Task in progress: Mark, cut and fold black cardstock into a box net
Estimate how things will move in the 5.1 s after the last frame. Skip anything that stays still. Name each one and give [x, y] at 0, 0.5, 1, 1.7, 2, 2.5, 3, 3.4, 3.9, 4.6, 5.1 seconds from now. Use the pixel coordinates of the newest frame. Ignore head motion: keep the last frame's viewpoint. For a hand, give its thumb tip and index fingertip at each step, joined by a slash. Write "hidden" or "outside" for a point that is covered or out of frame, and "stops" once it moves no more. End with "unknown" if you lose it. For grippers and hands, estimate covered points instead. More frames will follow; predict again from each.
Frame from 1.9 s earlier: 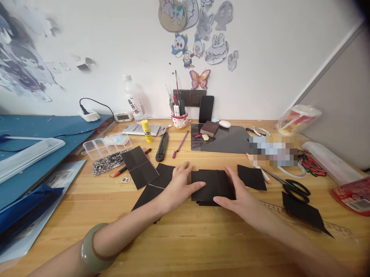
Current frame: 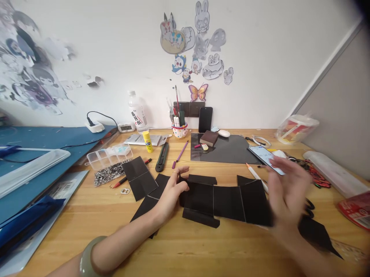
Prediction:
black cardstock box net: [215, 201] [205, 188] [207, 208] [207, 208] [208, 206] [206, 205] [204, 210] [207, 211] [204, 212] stops
left hand: [188, 187]/[190, 169] [181, 190]/[185, 173] [179, 222]/[201, 200] [177, 222]/[197, 219] [185, 221]/[207, 218] [178, 211]/[203, 191] [178, 207]/[199, 197] [179, 212]/[202, 200] [175, 206]/[189, 181] [185, 203]/[186, 192] [186, 213]/[192, 194]
right hand: [266, 187]/[271, 164] [222, 208]/[209, 212] [240, 204]/[235, 217] [251, 223]/[225, 215] [250, 214]/[226, 204] [245, 204]/[222, 195] [240, 205]/[224, 196] [233, 209]/[216, 193] [235, 200]/[226, 182] [227, 208]/[223, 192] [231, 208]/[220, 196]

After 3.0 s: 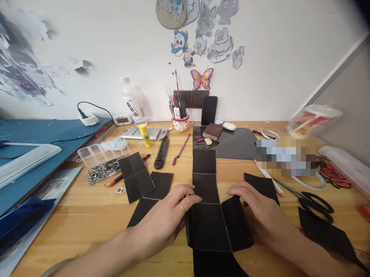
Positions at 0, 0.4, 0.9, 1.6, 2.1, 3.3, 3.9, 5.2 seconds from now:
left hand: [178, 211]/[203, 200] [179, 217]/[206, 204] [175, 210]/[191, 182] [187, 208]/[187, 194] [187, 221]/[195, 198] [200, 223]/[195, 200] [202, 227]/[192, 203] [188, 231]/[191, 238]
right hand: [249, 208]/[230, 198] [241, 213]/[222, 195] [243, 202]/[233, 182] [235, 213]/[229, 193] [239, 213]/[225, 198] [228, 218]/[220, 200] [227, 214]/[224, 208] [236, 231]/[229, 239]

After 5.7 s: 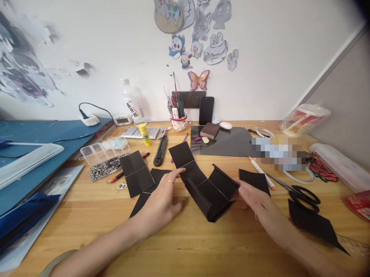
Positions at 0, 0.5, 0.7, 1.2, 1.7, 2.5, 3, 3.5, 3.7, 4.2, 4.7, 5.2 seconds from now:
black cardstock box net: [204, 189] [198, 209] [195, 211] [198, 208] [199, 209] [216, 195] [208, 202] [207, 198] [207, 197] [204, 194] [205, 197] [205, 201]
left hand: [181, 200]/[186, 174] [202, 241]/[215, 233] [202, 235]/[215, 231] [209, 238]/[207, 229] [207, 221]/[207, 206] [203, 204]/[201, 180] [203, 220]/[200, 182] [198, 224]/[196, 198] [198, 223]/[195, 198] [199, 219]/[197, 186] [200, 225]/[198, 186] [201, 223]/[199, 194]
right hand: [237, 188]/[226, 182] [226, 199]/[215, 188] [214, 196]/[209, 197] [206, 190]/[219, 199] [224, 189]/[214, 195] [227, 190]/[225, 189] [223, 192]/[215, 178] [227, 192]/[220, 181] [227, 189]/[224, 189] [226, 205]/[216, 175] [222, 214]/[212, 181] [234, 272]/[216, 203]

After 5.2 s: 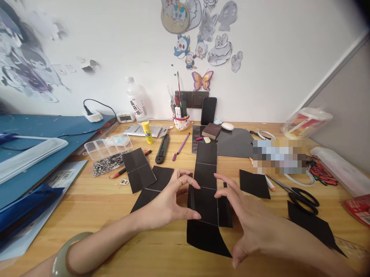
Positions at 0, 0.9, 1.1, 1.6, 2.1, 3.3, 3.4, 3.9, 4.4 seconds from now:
black cardstock box net: [206, 199] [205, 191] [205, 191] [204, 189] [203, 188] [202, 187] [202, 187] [202, 186] [198, 185]
left hand: [202, 219]/[200, 191] [202, 218]/[202, 191] [203, 219]/[201, 194] [205, 219]/[196, 201] [204, 217]/[192, 201] [200, 209]/[194, 202] [200, 213]/[195, 200] [198, 209]/[197, 198] [186, 209]/[190, 211]
right hand: [233, 268]/[217, 201] [222, 205]/[220, 197] [219, 208]/[220, 197] [221, 210]/[218, 197] [222, 207]/[231, 214] [223, 203]/[223, 207] [224, 200]/[225, 207] [223, 199]/[225, 207] [229, 227]/[219, 232]

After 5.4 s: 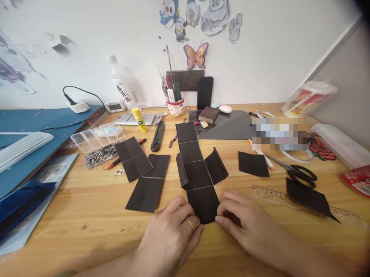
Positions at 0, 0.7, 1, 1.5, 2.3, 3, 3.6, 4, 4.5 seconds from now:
black cardstock box net: [197, 171] [197, 171] [196, 172] [194, 172] [199, 172] [203, 171] stops
left hand: [200, 224]/[198, 232] [197, 223]/[198, 228] [200, 223]/[199, 232] [197, 217]/[196, 225] [195, 219]/[194, 224] [197, 212]/[193, 221] [193, 242]/[210, 226] [191, 237]/[206, 223] [181, 235]/[200, 223]
right hand: [221, 214]/[224, 224] [215, 217]/[220, 224] [214, 220]/[219, 226] [216, 216]/[217, 220] [222, 214]/[226, 221] [219, 213]/[223, 223] [222, 213]/[226, 221] [241, 217]/[235, 218] [243, 251]/[221, 228]

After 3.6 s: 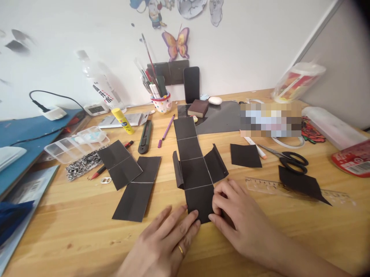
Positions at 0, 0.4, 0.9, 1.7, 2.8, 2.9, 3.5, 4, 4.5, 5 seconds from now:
black cardstock box net: [194, 169] [195, 169] [194, 170] [213, 170] [190, 166] [190, 173] [195, 176] [191, 169] [188, 168] [184, 167]
left hand: [186, 246]/[204, 226] [184, 242]/[200, 223] [173, 241]/[193, 224] [207, 264]/[214, 232] [212, 225]/[219, 195] [207, 218]/[216, 194] [195, 244]/[204, 227] [200, 230]/[199, 222] [196, 229]/[196, 225] [197, 227]/[197, 218]
right hand: [216, 211]/[220, 218] [235, 213]/[229, 214] [239, 248]/[216, 226] outside/[241, 234] [217, 211]/[209, 208] [217, 215]/[209, 212] [236, 236]/[220, 224] [226, 223]/[215, 220] [222, 222]/[211, 214] [224, 213]/[213, 205]

